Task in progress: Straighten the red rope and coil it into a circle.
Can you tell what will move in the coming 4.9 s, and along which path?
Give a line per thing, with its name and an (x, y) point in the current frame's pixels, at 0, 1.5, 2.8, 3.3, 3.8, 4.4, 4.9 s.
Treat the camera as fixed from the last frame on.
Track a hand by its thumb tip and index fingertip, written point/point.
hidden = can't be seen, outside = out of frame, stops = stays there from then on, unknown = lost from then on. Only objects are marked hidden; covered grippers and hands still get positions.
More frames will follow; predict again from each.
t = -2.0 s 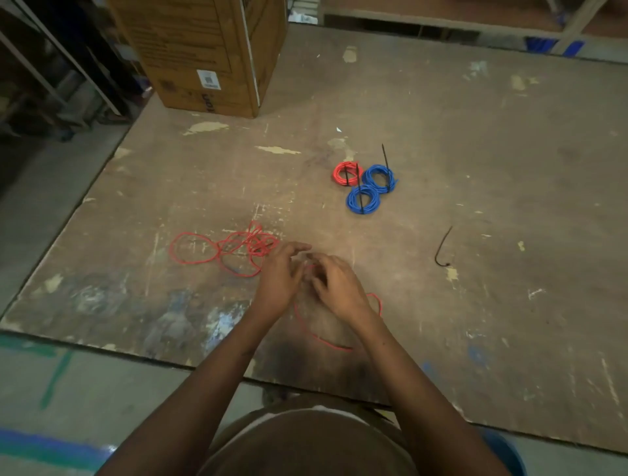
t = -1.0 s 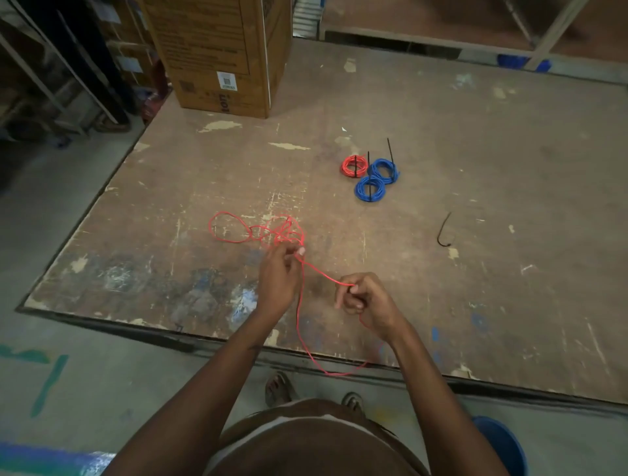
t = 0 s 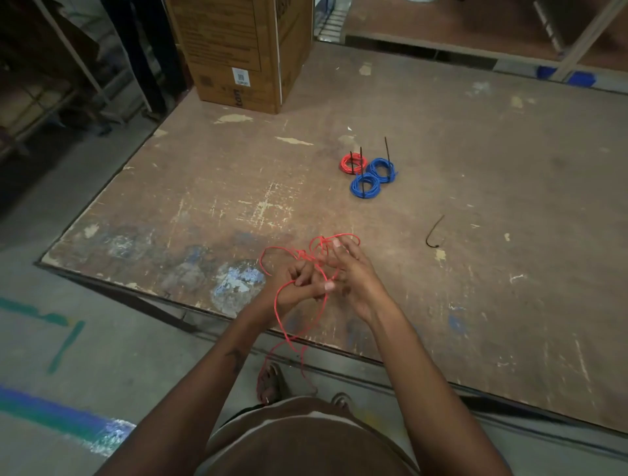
long red rope: (312, 263) (328, 290) (326, 293) (340, 275) (348, 263) (332, 249) (338, 252)
left hand: (330, 285)/(300, 279) (332, 246)/(333, 261) (350, 164)/(375, 181) (340, 245)/(342, 267) (338, 233)/(344, 237) (325, 189)/(354, 216) (328, 200)/(363, 205)
right hand: (331, 239)/(328, 238) (374, 276)/(355, 251) (338, 272)/(329, 280) (377, 226)/(360, 230) (388, 222)/(364, 229) (349, 247)/(357, 223) (351, 241)/(354, 241)

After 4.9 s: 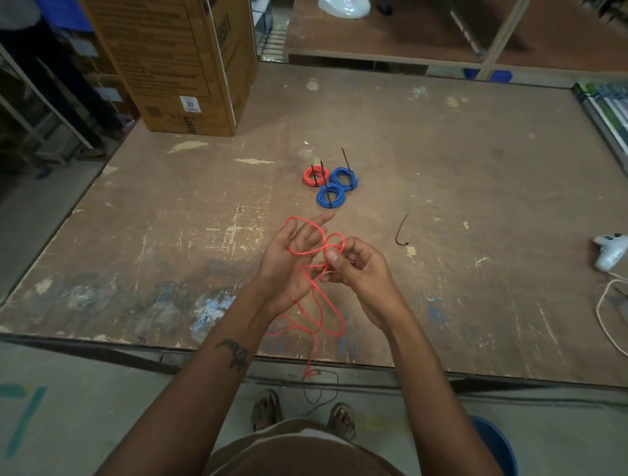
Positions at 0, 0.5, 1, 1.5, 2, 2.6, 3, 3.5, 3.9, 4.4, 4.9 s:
long red rope: (316, 267) (325, 264) (312, 265) (319, 261) (316, 259) (321, 255) (309, 266) (307, 272) (313, 295) (311, 310) (318, 293)
left hand: (298, 217)/(332, 217) (286, 235)/(323, 243) (285, 240)/(299, 253) (291, 240)/(305, 236) (291, 232)/(307, 251) (300, 251)/(289, 245) (302, 250)/(303, 263) (298, 262)/(303, 287) (297, 272)/(303, 280) (298, 311)/(300, 292) (309, 295)/(317, 287)
right hand: (327, 254)/(330, 253) (319, 269)/(351, 216) (320, 264)/(347, 216) (324, 270)/(320, 274) (347, 248)/(337, 258) (342, 259)/(320, 253) (343, 264)/(324, 268) (357, 272)/(333, 255) (353, 250)/(337, 268) (332, 252)/(336, 236) (339, 236)/(352, 239)

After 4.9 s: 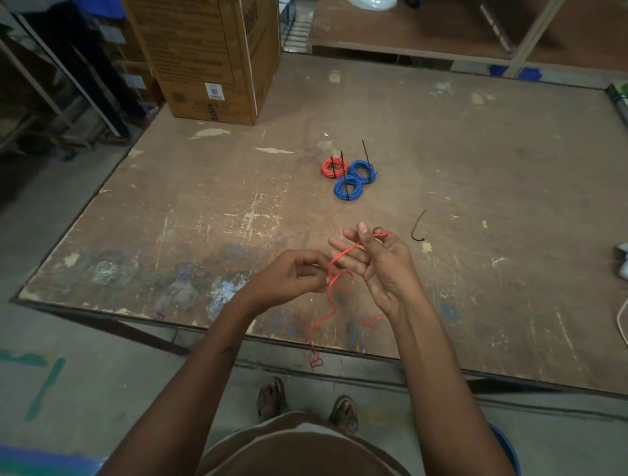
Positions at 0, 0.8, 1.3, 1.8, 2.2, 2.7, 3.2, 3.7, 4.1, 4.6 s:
long red rope: (334, 280) (326, 277) (330, 243) (322, 247) (330, 251) (343, 264) (353, 206) (359, 201) (326, 203) (348, 226)
left hand: (325, 281)/(333, 274) (321, 230)/(313, 241) (285, 216)/(290, 213) (304, 210)/(304, 212) (329, 266)/(323, 266) (321, 282)/(301, 243) (291, 224)/(307, 240) (307, 206)/(331, 217) (328, 201)/(347, 191) (342, 214)/(363, 221)
right hand: (358, 224)/(370, 228) (309, 248)/(326, 233) (354, 258)/(339, 235) (325, 287)/(317, 271) (364, 217)/(350, 219) (340, 227)/(323, 221) (352, 222)/(341, 213) (368, 214)/(355, 220) (329, 259)/(321, 261) (370, 221)/(357, 234)

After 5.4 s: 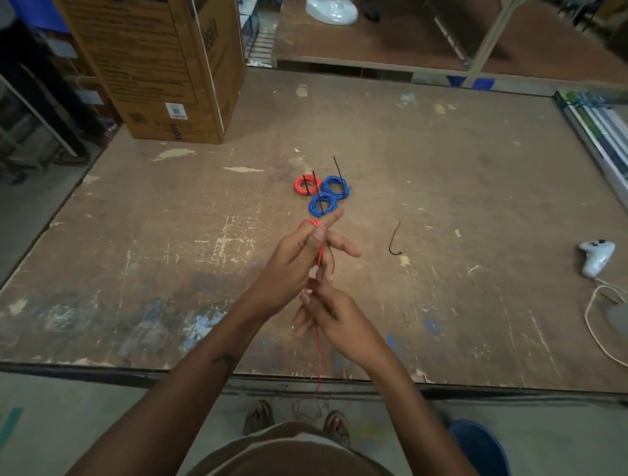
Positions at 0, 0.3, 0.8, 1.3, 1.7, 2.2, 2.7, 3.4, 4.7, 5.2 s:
long red rope: (319, 253) (302, 223) (333, 254) (310, 276) (332, 257) (332, 235) (314, 231) (321, 241) (311, 247) (295, 241)
left hand: (324, 226)/(342, 214) (315, 229)/(324, 214) (333, 244)/(369, 257) (310, 211)/(341, 217) (329, 244)/(326, 280) (341, 233)/(377, 249) (327, 231)/(336, 240) (324, 217)/(364, 231) (321, 233)/(346, 253) (311, 248)/(317, 261)
right hand: (306, 291)/(294, 291) (322, 319)/(304, 308) (355, 212)/(347, 212) (312, 308)/(296, 310) (387, 251)/(363, 256) (337, 255)/(324, 262) (347, 290)/(331, 286) (316, 295)/(299, 304) (313, 289)/(306, 307) (336, 295)/(320, 310)

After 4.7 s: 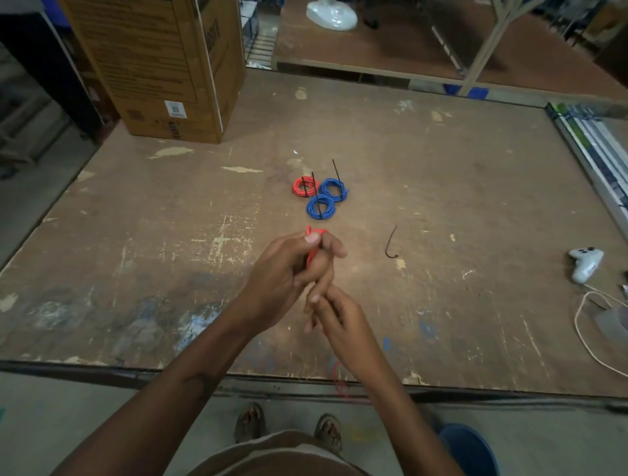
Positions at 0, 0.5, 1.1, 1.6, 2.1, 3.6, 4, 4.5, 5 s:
long red rope: (312, 247) (295, 241) (321, 259) (316, 252) (328, 264) (323, 237) (333, 291) (329, 226) (335, 295)
left hand: (323, 233)/(347, 254) (311, 249)/(316, 262) (323, 240)/(350, 274) (333, 254)/(338, 271) (328, 244)/(353, 287) (326, 242)/(338, 256) (334, 273)/(336, 320) (333, 232)/(352, 250) (336, 275)/(341, 321)
right hand: (312, 289)/(305, 307) (336, 295)/(320, 310) (315, 295)/(300, 301) (334, 285)/(314, 289) (329, 266)/(321, 279) (330, 309)/(312, 309) (359, 253)/(356, 266) (310, 319)/(298, 338) (356, 263)/(354, 274)

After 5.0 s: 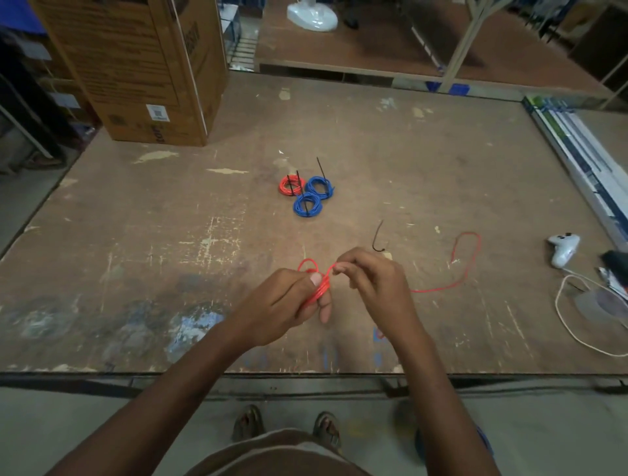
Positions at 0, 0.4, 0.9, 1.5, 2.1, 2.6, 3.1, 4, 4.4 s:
long red rope: (320, 287) (298, 231) (299, 263) (302, 244) (320, 240) (291, 257) (292, 236) (282, 253) (278, 235)
left hand: (319, 266)/(326, 311) (292, 217)/(331, 222) (310, 260)/(311, 291) (317, 247)/(330, 265) (311, 226)/(314, 267) (308, 263)/(300, 286) (307, 237)/(305, 265) (299, 252)/(294, 290) (288, 232)/(278, 272)
right hand: (340, 255)/(338, 266) (288, 313)/(278, 329) (332, 271)/(323, 276) (310, 298)/(301, 300) (322, 267)/(339, 251) (347, 233)/(342, 239) (299, 283)/(278, 271) (315, 258)/(313, 224) (306, 246)/(301, 244)

